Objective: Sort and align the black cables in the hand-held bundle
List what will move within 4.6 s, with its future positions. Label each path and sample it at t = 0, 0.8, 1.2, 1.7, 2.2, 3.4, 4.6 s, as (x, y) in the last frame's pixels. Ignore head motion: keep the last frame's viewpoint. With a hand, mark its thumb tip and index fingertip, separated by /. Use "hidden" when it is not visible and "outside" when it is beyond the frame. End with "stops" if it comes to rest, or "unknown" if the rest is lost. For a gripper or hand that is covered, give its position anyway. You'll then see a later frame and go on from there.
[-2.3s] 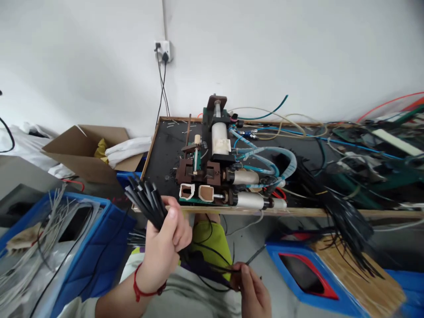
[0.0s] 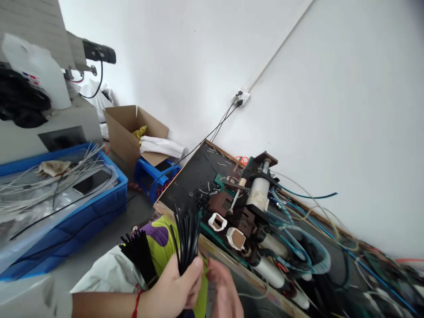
bundle of black cables: (187, 243) (209, 237) (187, 217) (187, 223) (191, 215) (188, 214) (192, 239)
single black cable: hidden (231, 242) (247, 249) (204, 258) (208, 271) (216, 249) hidden
left hand: (200, 256)/(195, 274) (227, 271)/(222, 263) (210, 230)/(207, 240) (214, 236)/(211, 233) (214, 227)/(210, 215) (211, 223)/(202, 228) (219, 267)/(212, 266)
right hand: (215, 274)/(201, 257) (226, 247)/(219, 248) (239, 255)/(228, 252) (207, 264)/(192, 277) (219, 282)/(199, 298) (222, 255)/(208, 267) (239, 276)/(229, 264)

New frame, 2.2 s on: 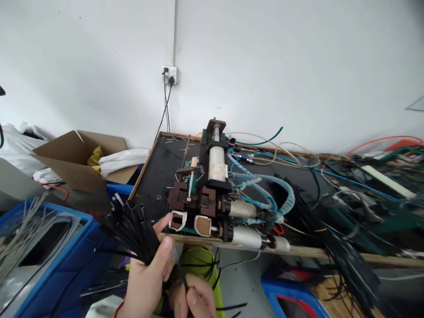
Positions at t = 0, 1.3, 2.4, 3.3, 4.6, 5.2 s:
bundle of black cables: (136, 234) (121, 239) (148, 258) (122, 243) (117, 239) (121, 241)
single black cable: (184, 278) (186, 248) hidden hidden hidden hidden
single black cable: hidden hidden (192, 261) (180, 268) (187, 245) (185, 247)
left hand: (166, 232)/(166, 217) (156, 232)/(151, 241) (183, 274)/(181, 273) (155, 236)/(152, 215) (139, 236)/(147, 230) (157, 239)/(152, 248)
right hand: (192, 288)/(182, 316) (191, 252)/(186, 272) (196, 278)/(190, 265) (190, 280)/(177, 301) (187, 252)/(185, 269) (186, 252)/(175, 264)

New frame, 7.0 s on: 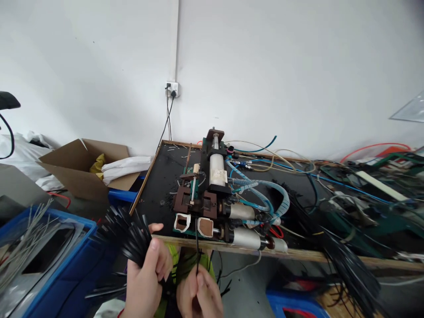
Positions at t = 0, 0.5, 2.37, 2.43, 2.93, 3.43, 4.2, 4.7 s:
bundle of black cables: (130, 239) (110, 245) (145, 259) (148, 260) (131, 246) (128, 239) (94, 251) (97, 246)
single black cable: (197, 254) (191, 241) hidden hidden hidden hidden hidden hidden
single black cable: hidden hidden (187, 247) (190, 252) (217, 249) (205, 246) (189, 241) (187, 242)
left hand: (157, 234)/(159, 227) (141, 237)/(144, 239) (178, 260)/(174, 264) (181, 263)/(177, 268) (167, 243)/(167, 246) (162, 231)/(159, 230) (137, 238)/(132, 253) (126, 239)/(135, 241)
right hand: (200, 273)/(189, 292) (193, 249)/(190, 267) (198, 274)/(194, 268) (193, 270)/(189, 266) (207, 258)/(195, 265) unknown

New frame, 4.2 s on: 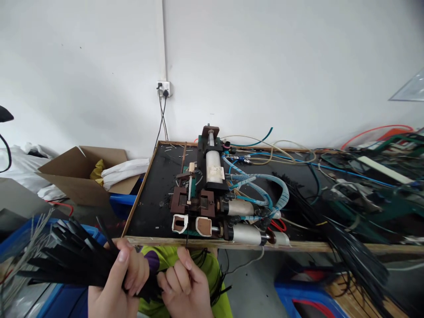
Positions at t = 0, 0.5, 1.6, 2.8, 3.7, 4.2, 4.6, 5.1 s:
bundle of black cables: (86, 261) (88, 256) (152, 257) (142, 245) (119, 242) (116, 245) (128, 248) (160, 256)
single black cable: hidden hidden (193, 251) (182, 262) (186, 238) (186, 241) (198, 260) hidden
left hand: (131, 244)/(127, 259) (118, 246)/(129, 247) (180, 263)/(180, 267) (175, 241)/(173, 240) (143, 244)/(147, 238) (148, 239)/(147, 250) (158, 244)/(157, 250) (186, 266)/(186, 269)

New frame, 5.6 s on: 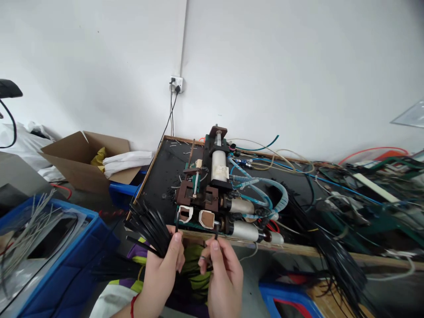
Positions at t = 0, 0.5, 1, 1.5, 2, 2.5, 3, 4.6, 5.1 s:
bundle of black cables: (152, 231) (155, 230) (146, 232) (146, 231) (140, 233) (127, 232) (126, 232) (150, 231) (154, 241)
single black cable: (216, 235) (191, 258) (187, 255) (183, 252) (179, 250) (194, 226) (193, 225) hidden hidden
single black cable: hidden hidden hidden hidden hidden hidden hidden (177, 226) (205, 245)
left hand: (180, 231)/(182, 237) (187, 233)/(181, 238) (179, 236)/(173, 238) (179, 233)/(173, 237) (175, 231)/(171, 234) (163, 226)/(159, 230) (163, 226)/(158, 230) (172, 232)/(173, 248) (182, 242)/(188, 253)
right hand: (214, 241)/(205, 244) (188, 279)/(188, 253) (215, 253)/(215, 274) (223, 257)/(220, 267) (181, 257)/(176, 277) (195, 231)/(190, 244) (193, 229)/(190, 239) unknown

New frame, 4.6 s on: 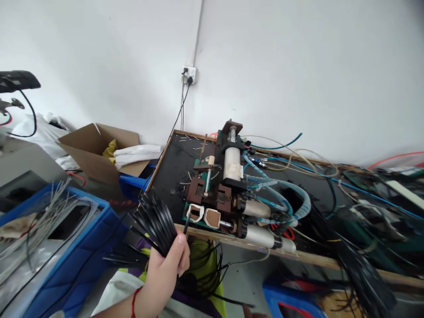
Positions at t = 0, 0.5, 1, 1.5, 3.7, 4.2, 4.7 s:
bundle of black cables: (159, 228) (163, 239) (166, 225) (154, 220) (154, 238) (158, 241) (149, 226)
single black cable: (186, 225) (217, 249) (199, 246) (194, 247) hidden hidden hidden
single black cable: hidden hidden hidden hidden (189, 230) (218, 261) (187, 255)
left hand: (182, 232)/(182, 247) (192, 243)/(197, 254) (195, 234)/(195, 229) (184, 220)/(181, 212) (179, 242)/(178, 247) (187, 245)/(195, 267) (185, 229)/(180, 229)

